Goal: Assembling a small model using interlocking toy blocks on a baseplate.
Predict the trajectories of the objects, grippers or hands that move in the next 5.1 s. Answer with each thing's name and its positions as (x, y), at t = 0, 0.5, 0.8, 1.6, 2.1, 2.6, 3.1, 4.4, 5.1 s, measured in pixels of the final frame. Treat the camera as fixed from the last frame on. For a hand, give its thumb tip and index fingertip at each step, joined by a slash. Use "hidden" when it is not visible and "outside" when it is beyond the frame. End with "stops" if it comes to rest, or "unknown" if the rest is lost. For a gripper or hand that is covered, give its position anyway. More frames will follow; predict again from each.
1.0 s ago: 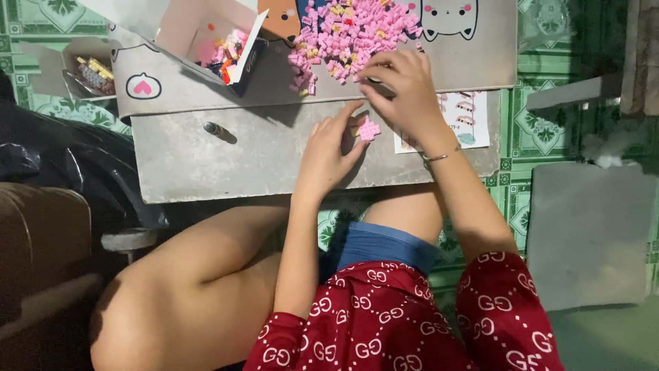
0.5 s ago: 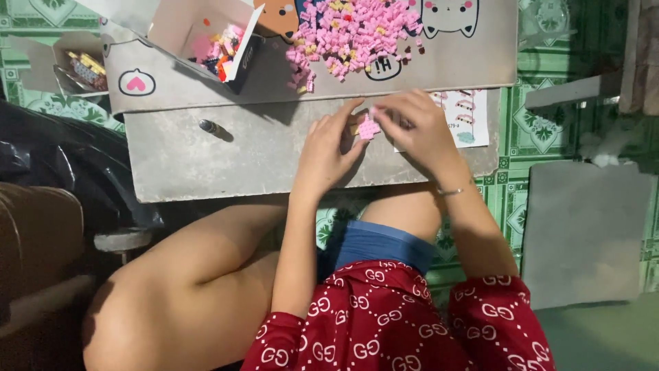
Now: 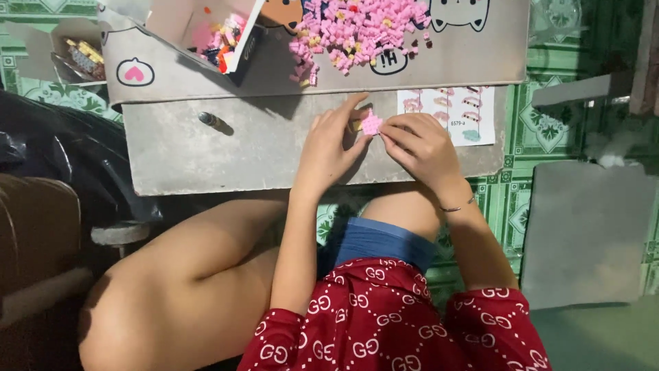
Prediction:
small pink brick: hidden hidden hidden hidden hidden hidden (428, 38) (402, 128) (385, 125)
left hand: (370, 138)/(367, 94) (369, 141)/(366, 95) (369, 138)/(365, 93) (382, 142)/(363, 119) (381, 141)/(364, 118) (379, 147)/(367, 117) (361, 148)/(373, 117) (372, 141)/(369, 112) (369, 144)/(368, 113)
right hand: (383, 134)/(381, 131) (381, 135)/(380, 133) (381, 149)/(377, 131) (451, 136)/(450, 104) (447, 136)/(453, 99) (450, 125)/(441, 102) (427, 54)/(424, 46) (406, 135)/(400, 128) (386, 132)/(387, 121)

